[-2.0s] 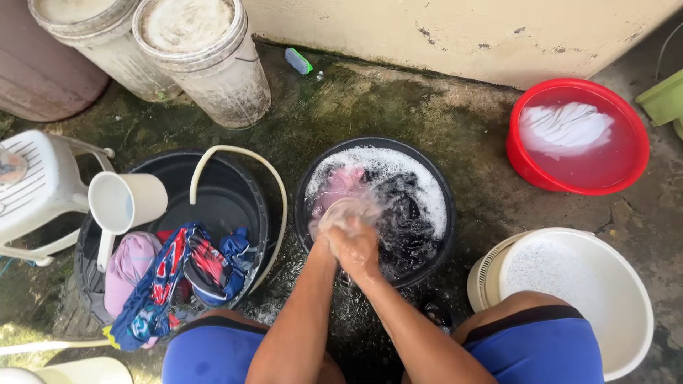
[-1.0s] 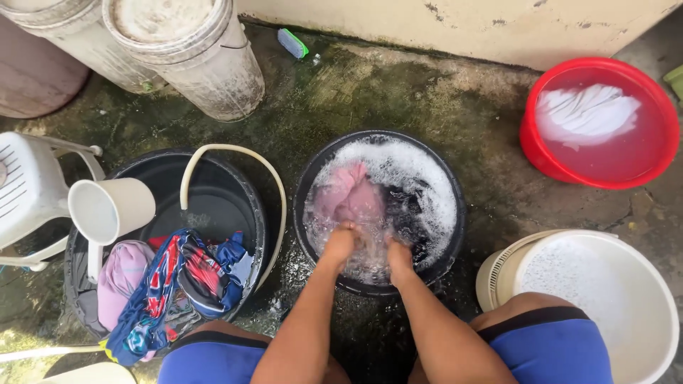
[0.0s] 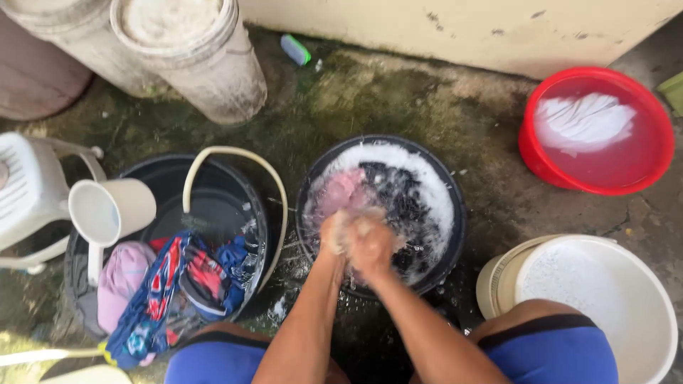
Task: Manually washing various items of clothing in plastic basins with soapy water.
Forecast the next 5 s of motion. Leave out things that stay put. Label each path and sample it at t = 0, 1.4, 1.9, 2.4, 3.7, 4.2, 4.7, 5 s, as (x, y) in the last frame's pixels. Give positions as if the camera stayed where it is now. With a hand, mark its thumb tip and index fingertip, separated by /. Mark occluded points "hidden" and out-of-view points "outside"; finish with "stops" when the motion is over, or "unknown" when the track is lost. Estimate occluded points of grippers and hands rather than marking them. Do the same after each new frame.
beige patterned garment: (352, 224) (374, 182) (398, 210) (405, 254) (372, 211) (390, 185) (369, 229) (369, 230)
left hand: (340, 213)/(349, 217) (344, 153)/(332, 133) (305, 147)/(300, 161) (398, 242)/(403, 234) (335, 199)/(328, 160) (322, 185)/(331, 145) (348, 262)/(345, 235) (341, 240)/(336, 230)
right hand: (354, 222)/(350, 230) (436, 130)/(437, 120) (454, 210)/(459, 201) (388, 234)/(385, 233) (426, 207)/(422, 192) (475, 186)/(458, 156) (395, 265)/(393, 241) (407, 260)/(407, 247)

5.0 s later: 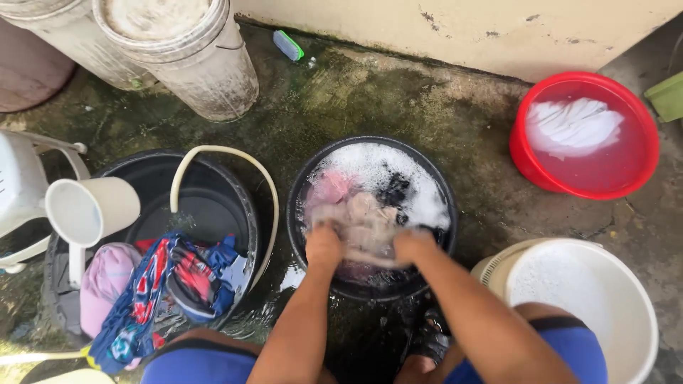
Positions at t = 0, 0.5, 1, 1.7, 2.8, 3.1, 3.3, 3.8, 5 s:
beige patterned garment: (363, 227) (392, 182) (373, 190) (367, 232) (418, 162) (371, 216) (375, 219) (364, 232) (357, 210)
left hand: (335, 237)/(331, 227) (278, 165)/(285, 70) (322, 174)/(311, 137) (340, 247)/(338, 241) (311, 161)/(290, 88) (345, 233)/(334, 203) (350, 252)/(345, 228) (347, 234)/(341, 218) (239, 189)/(247, 197)
right hand: (400, 258)/(400, 246) (543, 166)/(535, 82) (424, 199)/(436, 147) (377, 258)/(383, 237) (545, 145)/(565, 94) (403, 225)/(403, 210) (385, 253)/(388, 225) (388, 220)/(387, 223) (379, 191)/(382, 177)

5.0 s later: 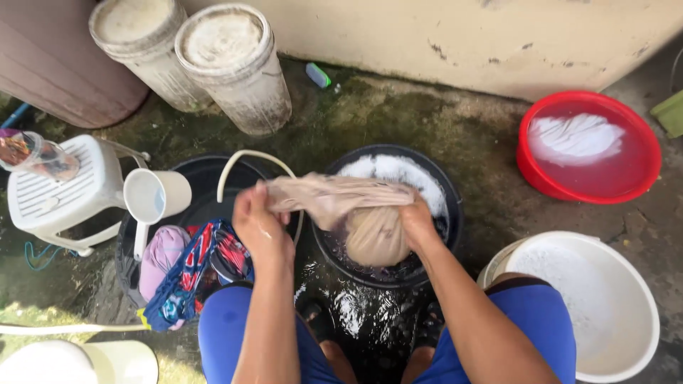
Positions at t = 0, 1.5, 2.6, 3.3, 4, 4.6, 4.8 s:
beige patterned garment: (363, 211) (386, 226) (364, 217) (191, 250) (191, 270) stops
dusty pink garment: (346, 203) (346, 203) (346, 203) (346, 203) (353, 225) (365, 240) (353, 224)
left hand: (260, 185)/(266, 192) (364, 204)/(390, 205) (371, 206)/(368, 203) (204, 248)/(186, 255) (380, 282)/(375, 275) (348, 204)/(358, 207) (352, 218)/(364, 217)
right hand: (386, 197)/(389, 186) (412, 190)/(386, 191) (379, 191)/(366, 203) (260, 230)/(254, 225) (394, 232)/(388, 230) (393, 227)/(372, 230) (354, 228)/(352, 227)

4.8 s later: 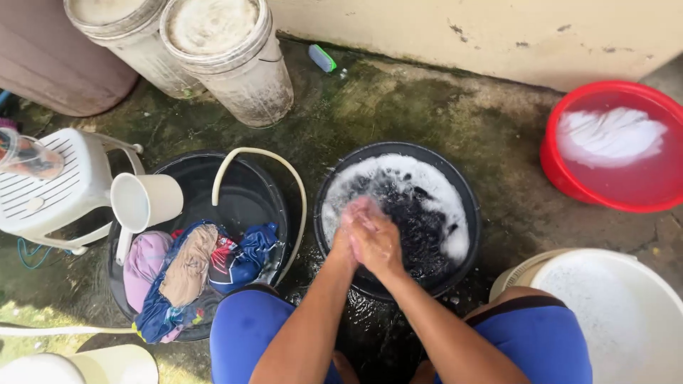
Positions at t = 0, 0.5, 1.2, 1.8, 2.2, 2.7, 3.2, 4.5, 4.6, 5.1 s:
dusty pink garment: (361, 215) (399, 223) (375, 244) (401, 231) (390, 231) (383, 223) (394, 237) (403, 243) (402, 233) (403, 216)
left hand: (360, 205)/(373, 204) (372, 228)/(380, 223) (356, 205)/(379, 212) (371, 250)/(366, 248) (363, 211)/(373, 212) (360, 209)/(357, 204) (375, 211)/(384, 214) (384, 218)/(386, 220) (381, 201)/(390, 199) (373, 201)/(387, 202)
right hand: (362, 217)/(360, 216) (395, 237)/(412, 226) (364, 234)/(360, 232) (387, 277)/(389, 253) (398, 219)/(389, 223) (401, 214)/(406, 211) (410, 231)/(423, 218) (411, 250)/(421, 248) (418, 235)/(426, 236) (398, 221)/(403, 214)

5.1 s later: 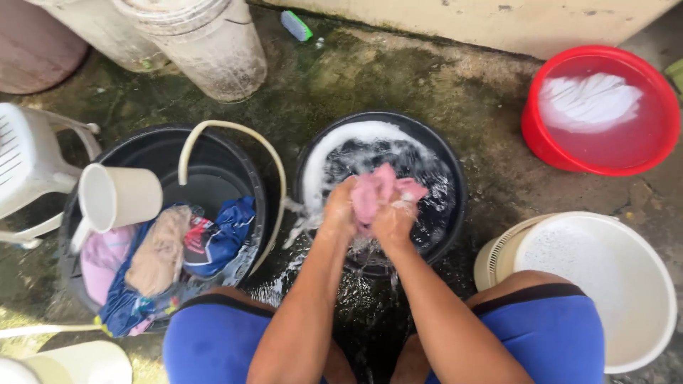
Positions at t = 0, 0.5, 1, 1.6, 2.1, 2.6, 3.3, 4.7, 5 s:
dusty pink garment: (380, 194) (373, 229) (388, 188) (370, 206) (367, 222) (397, 125) (376, 208) (342, 182) (386, 180)
left hand: (349, 181)/(365, 181) (358, 241)/(354, 226) (339, 174)/(332, 179) (344, 213)/(341, 204) (346, 223)/(340, 220) (304, 108)/(290, 64) (349, 224)/(343, 205) (317, 174)/(336, 161) (346, 172)/(374, 161)
right hand: (375, 200)/(381, 192) (385, 246)/(389, 239) (435, 162)/(441, 138) (395, 223)/(399, 193) (397, 234)/(396, 228) (535, 97)/(533, 70) (386, 240)/(389, 215) (360, 194)/(348, 162) (418, 163)/(389, 148)

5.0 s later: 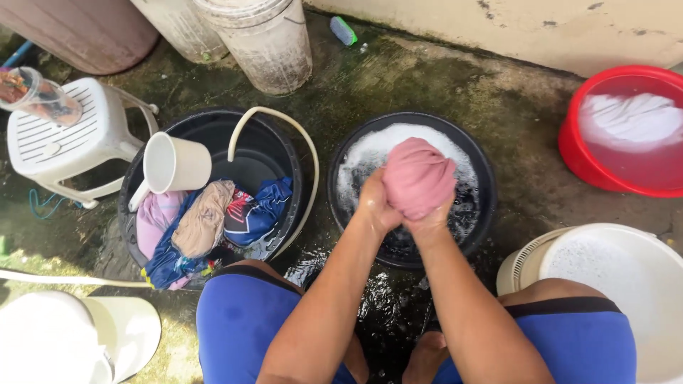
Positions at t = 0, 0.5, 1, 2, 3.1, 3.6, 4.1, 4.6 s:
dusty pink garment: (417, 178) (372, 175) (258, 198) (223, 199) stops
black garment: (424, 199) (424, 199) (424, 199) (407, 210) (376, 211) (394, 213) (411, 201) (416, 200)
left hand: (380, 165)/(408, 158) (340, 152)/(361, 154) (246, 180)/(252, 185) (392, 243)/(384, 224) (367, 186)/(380, 191) (381, 237)/(361, 216) (404, 180)/(401, 181) (410, 184)/(390, 188)
right hand: (451, 162)/(424, 147) (395, 150)/(387, 146) (283, 161)/(274, 174) (399, 218)/(415, 208) (377, 193)/(380, 200) (400, 231)/(421, 232) (424, 185)/(415, 186) (439, 182)/(448, 185)

